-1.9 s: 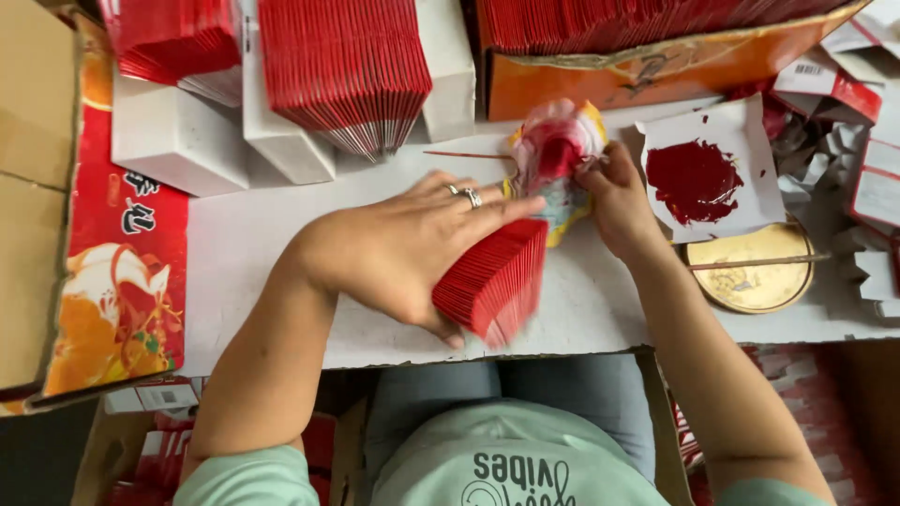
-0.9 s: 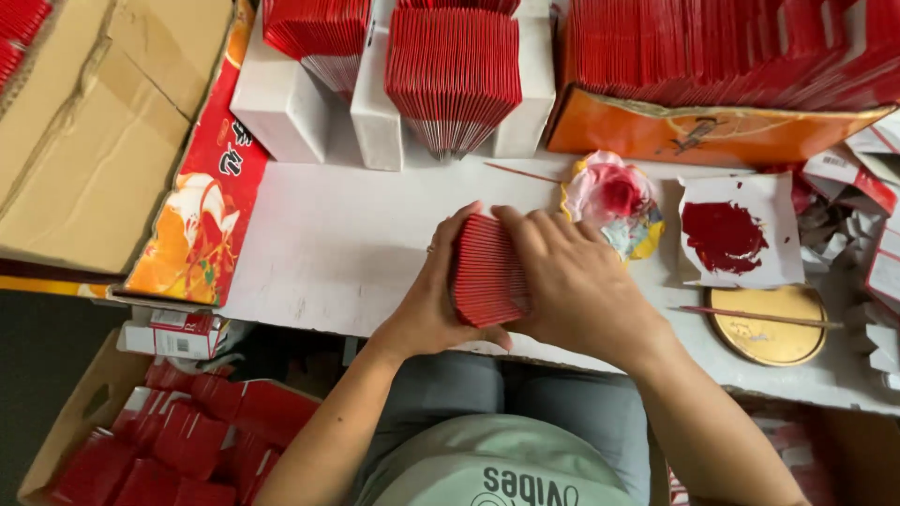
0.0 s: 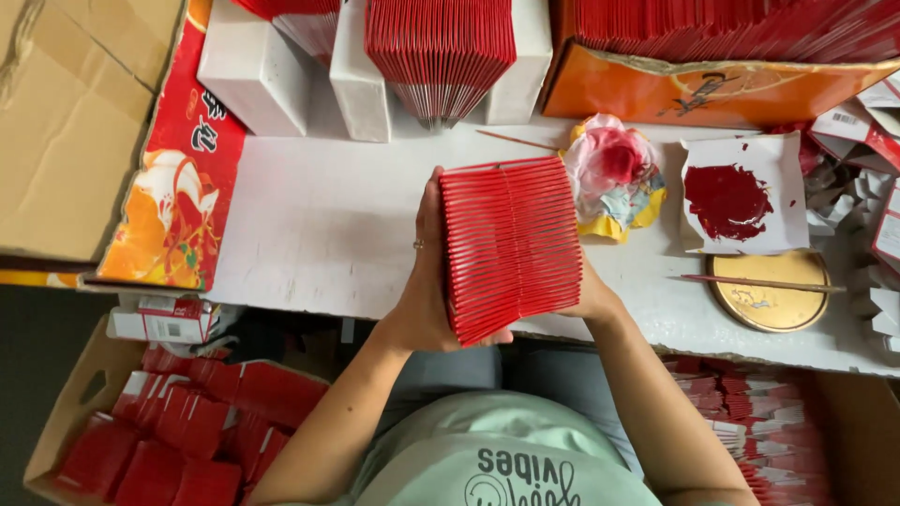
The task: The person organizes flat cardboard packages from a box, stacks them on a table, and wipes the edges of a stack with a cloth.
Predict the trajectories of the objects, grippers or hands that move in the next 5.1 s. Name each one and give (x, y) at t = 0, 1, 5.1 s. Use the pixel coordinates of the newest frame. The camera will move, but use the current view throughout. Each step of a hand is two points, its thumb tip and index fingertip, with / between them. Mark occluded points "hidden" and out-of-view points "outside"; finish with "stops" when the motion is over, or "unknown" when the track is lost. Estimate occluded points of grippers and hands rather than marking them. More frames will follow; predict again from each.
stack of red-edged flat cartons: (509, 246) (508, 276) hidden
left hand: (514, 346)/(426, 189) (495, 326)/(457, 230) (717, 353)/(761, 298)
right hand: (513, 309)/(516, 207) (498, 273)/(539, 222) (660, 348)/(697, 314)

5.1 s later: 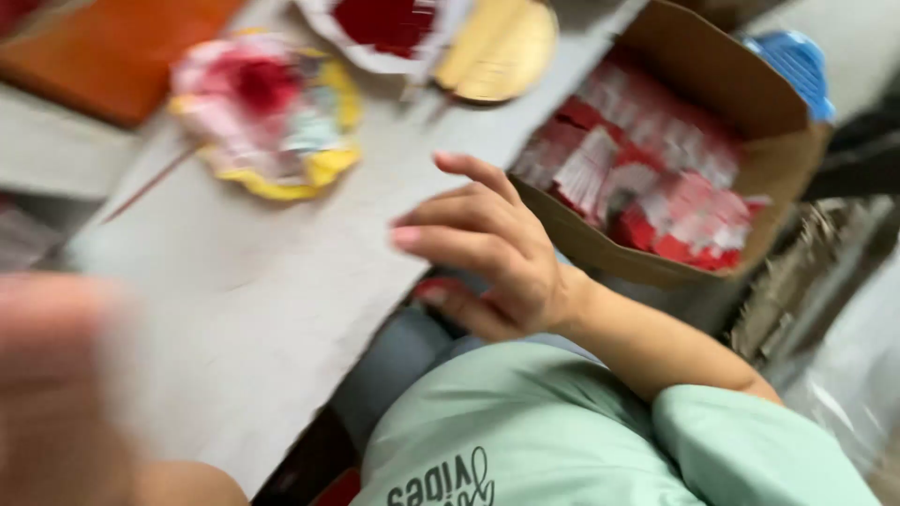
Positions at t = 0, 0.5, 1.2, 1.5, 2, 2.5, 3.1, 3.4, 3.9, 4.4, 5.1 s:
bunch of red and white flat cartons: (584, 171) (584, 171) (571, 195) (570, 191) (572, 187) (585, 167) (577, 170) (579, 172) (579, 166) (565, 158) (583, 185)
left hand: (376, 473)/(336, 358) (597, 176)/(586, 157) (577, 214)/(557, 187) (583, 218)/(548, 179) (581, 211)/(549, 172) (571, 186)/(584, 134) (576, 188)/(588, 166) (574, 189)/(586, 167) (581, 187)/(584, 167) (558, 184)/(567, 159) (555, 178)/(567, 148)
right hand: (417, 290)/(405, 234) (620, 218)/(614, 205) (597, 190)/(619, 172) (596, 190)/(624, 172) (623, 190)/(631, 170) (619, 190)/(673, 159) (644, 199)/(663, 180) (644, 199)/(655, 181) (622, 184)/(644, 169) (609, 180)/(660, 149) (613, 224)/(633, 215)

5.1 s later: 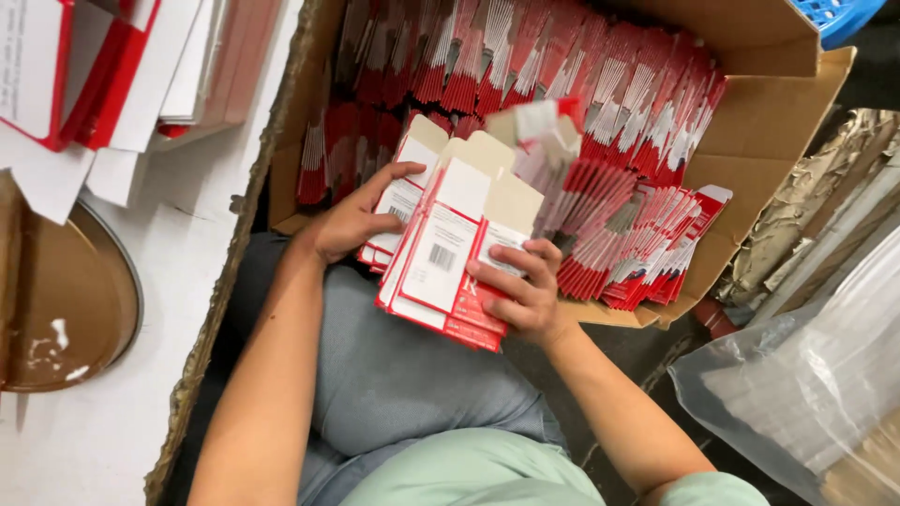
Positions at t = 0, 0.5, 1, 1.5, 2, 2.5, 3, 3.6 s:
bunch of red and white flat cartons: (443, 232) (393, 194) (413, 176) (453, 185) (434, 197) (426, 201) (430, 193) (429, 194)
left hand: (400, 228)/(421, 166) (376, 224)/(350, 138) (415, 214)/(425, 165) (451, 220)/(453, 203) (419, 213)/(432, 187) (415, 189)/(432, 181) (425, 213)/(418, 184) (426, 217)/(419, 185)
right hand: (477, 304)/(497, 300) (483, 217)/(448, 198) (515, 205)/(491, 210) (538, 195)/(563, 162) (540, 177)/(560, 127) (451, 257)/(428, 234) (533, 175)/(547, 159) (576, 194)/(572, 187)

